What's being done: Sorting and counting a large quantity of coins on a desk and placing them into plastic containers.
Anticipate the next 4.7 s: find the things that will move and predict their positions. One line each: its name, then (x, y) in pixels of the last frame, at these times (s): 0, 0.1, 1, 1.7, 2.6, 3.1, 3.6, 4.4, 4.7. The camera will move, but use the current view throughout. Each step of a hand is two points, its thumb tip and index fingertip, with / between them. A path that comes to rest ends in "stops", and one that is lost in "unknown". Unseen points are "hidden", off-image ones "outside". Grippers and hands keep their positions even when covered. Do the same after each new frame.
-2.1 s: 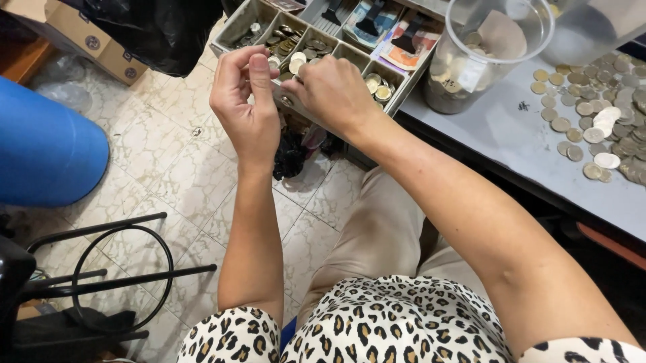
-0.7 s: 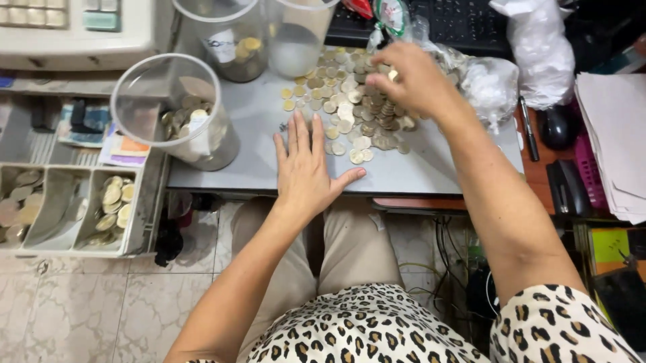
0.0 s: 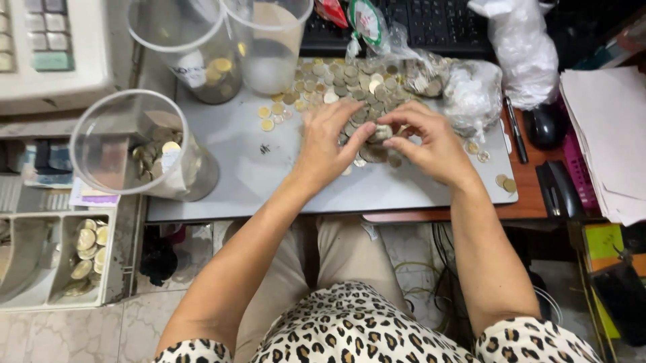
small taped stack of silver coins: (383, 132) (376, 121) (349, 107) (348, 109) (349, 102) (350, 102) (350, 101) (396, 170) (395, 168)
empty clear plastic cup: (268, 43) (268, 43) (268, 43) (268, 43) (268, 43) (268, 43) (268, 43) (272, 21) (303, 30)
left hand: (376, 131)/(364, 102) (372, 123)/(370, 95) (358, 118)/(352, 100) (358, 120)/(351, 101) (349, 114)/(352, 87) (353, 112)/(353, 81) (350, 107)/(358, 83) (301, 52)/(288, 13) (317, 44)/(309, 39)
right hand: (385, 139)/(382, 118) (373, 131)/(373, 110) (357, 109)/(351, 103) (358, 108)/(353, 107) (353, 108)/(355, 96) (352, 116)/(355, 96) (352, 113)/(355, 93) (393, 178)/(398, 165) (390, 179)/(393, 159)

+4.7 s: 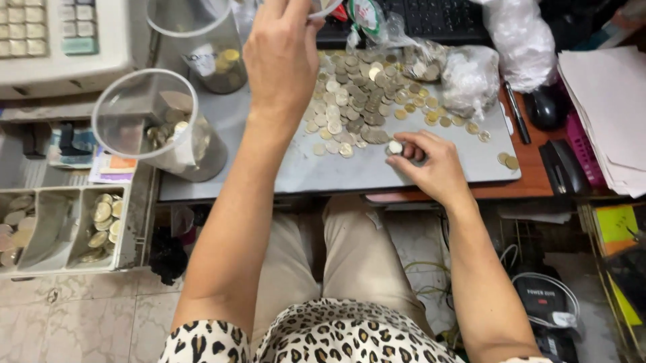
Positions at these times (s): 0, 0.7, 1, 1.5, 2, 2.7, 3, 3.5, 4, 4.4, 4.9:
small taped stack of silver coins: (395, 147) (369, 76) (360, 73) (364, 82) (364, 85) (364, 86) (365, 86) (372, 83) (368, 87) stops
empty clear plastic cup: (301, 14) (272, 32) stops
left hand: (313, 22)/(305, 16) (379, 91)/(369, 68) (372, 82)/(365, 59) (373, 93)/(371, 66) (373, 94)/(373, 72) (372, 96)/(370, 75) (374, 95)/(369, 76) (369, 82)/(369, 81) (378, 95)/(374, 77) (366, 81)/(370, 71) (371, 85)/(370, 72)
right hand: (389, 159)/(392, 139) (368, 91)/(373, 66) (367, 84)/(366, 70) (371, 82)/(368, 77) (374, 84)/(369, 81) (374, 83)/(369, 81) (376, 78)/(372, 79) (385, 76)/(379, 80) (393, 68)/(389, 74) (402, 66)/(388, 66) (372, 77)/(375, 82)

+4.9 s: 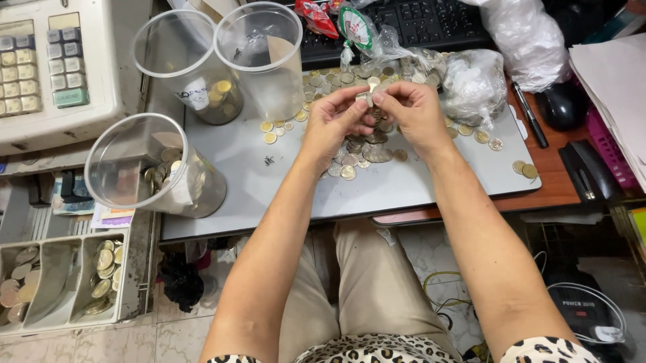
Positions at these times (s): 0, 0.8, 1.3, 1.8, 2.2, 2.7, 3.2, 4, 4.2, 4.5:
small taped stack of silver coins: (364, 100) (367, 105) (367, 100) (363, 101) (364, 100) (361, 99) (367, 102) (335, 90) (345, 89) (355, 96)
strip of yellowish clear tape: hidden (377, 97) (385, 91) (386, 90) (413, 83) hidden hidden (386, 96) hidden hidden
left hand: (369, 103)/(368, 89) (379, 112)/(372, 94) (371, 107)/(370, 87) (367, 107)/(369, 90) (362, 107)/(360, 94) (355, 102)/(356, 88) (373, 112)/(366, 90) (336, 84)/(347, 86) (341, 86)/(351, 80) (360, 105)/(356, 85)
right hand: (370, 94)/(373, 98) (381, 90)/(379, 100) (401, 79)/(393, 87) (403, 78)/(399, 83) (420, 82)/(426, 68) (367, 109)/(369, 98) (372, 105)/(370, 105) (387, 99)/(387, 99) (386, 102)/(388, 96) (391, 107)/(387, 112)

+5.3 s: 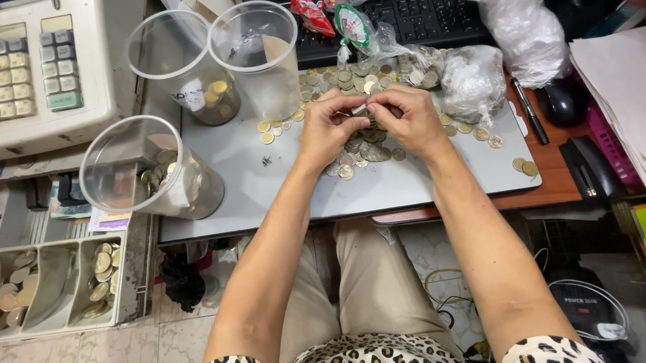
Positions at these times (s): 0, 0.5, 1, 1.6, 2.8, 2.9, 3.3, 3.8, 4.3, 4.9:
left hand: (371, 120)/(364, 96) (370, 120)/(366, 97) (368, 122)/(365, 99) (370, 122)/(370, 100) (367, 118)/(360, 101) (367, 120)/(361, 103) (371, 119)/(366, 103) (370, 113)/(366, 99) (369, 103)/(364, 94) (371, 108)/(359, 102)
right hand: (370, 104)/(365, 105) (370, 103)/(367, 107) (368, 107)/(368, 109) (371, 109)/(374, 110) (370, 106)/(363, 100) (370, 103)/(364, 101) (371, 104)/(372, 106) (375, 100)/(370, 105) (376, 95)/(371, 98) (374, 93)/(375, 95)

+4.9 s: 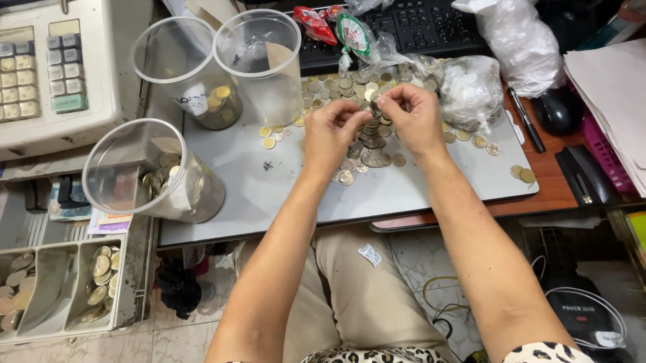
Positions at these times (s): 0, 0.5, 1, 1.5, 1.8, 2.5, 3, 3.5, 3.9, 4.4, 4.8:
strip of yellowish clear tape: hidden hidden (375, 103) (385, 99) (387, 92) (386, 97) (389, 89) hidden hidden hidden hidden
left hand: (371, 116)/(360, 110) (377, 120)/(363, 104) (370, 111)/(368, 97) (374, 114)/(373, 99) (364, 115)/(368, 100) (372, 110)/(370, 100) (362, 114)/(371, 100) (366, 119)/(368, 110) (366, 123)/(371, 118) (362, 113)/(365, 100) (360, 110)/(369, 102)
right hand: (374, 101)/(375, 103) (368, 107)/(367, 109) (382, 95)/(381, 99) (396, 87)/(396, 90) (400, 82)/(396, 86) (404, 81)/(402, 85) (394, 92)/(401, 84) (369, 110)/(362, 108) (370, 109)/(369, 111) (376, 104)/(374, 107) (383, 94)/(379, 99)

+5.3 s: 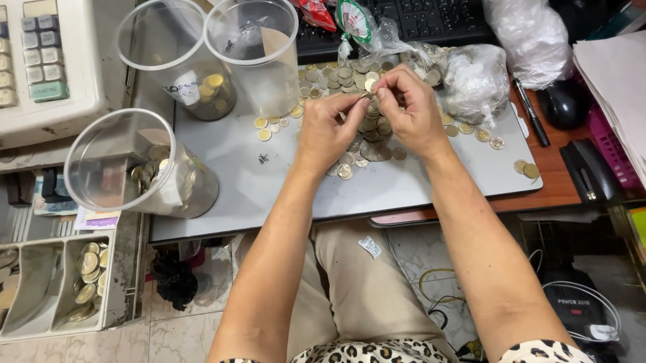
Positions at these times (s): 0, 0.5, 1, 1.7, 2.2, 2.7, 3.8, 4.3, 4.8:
green and white plastic wrapper: (355, 22) (355, 22) (355, 22) (355, 22) (355, 22) (355, 22) (355, 22) (344, 20) (340, 53)
strip of yellowish clear tape: hidden hidden hidden hidden (396, 74) (379, 88) hidden hidden hidden
left hand: (366, 102)/(370, 104) (362, 102)/(363, 94) (369, 108)/(368, 95) (373, 104)/(367, 95) (363, 104)/(361, 107) (364, 106)/(366, 97) (354, 107)/(353, 105) (345, 86)/(337, 76) (360, 53)/(358, 61)
right hand: (381, 90)/(376, 93) (376, 95)/(373, 97) (370, 97)/(369, 101) (374, 88)/(371, 94) (406, 71)/(396, 74) (380, 86)/(376, 90) (386, 56)/(384, 51) (356, 22)/(352, 19) (349, 57)/(346, 49)

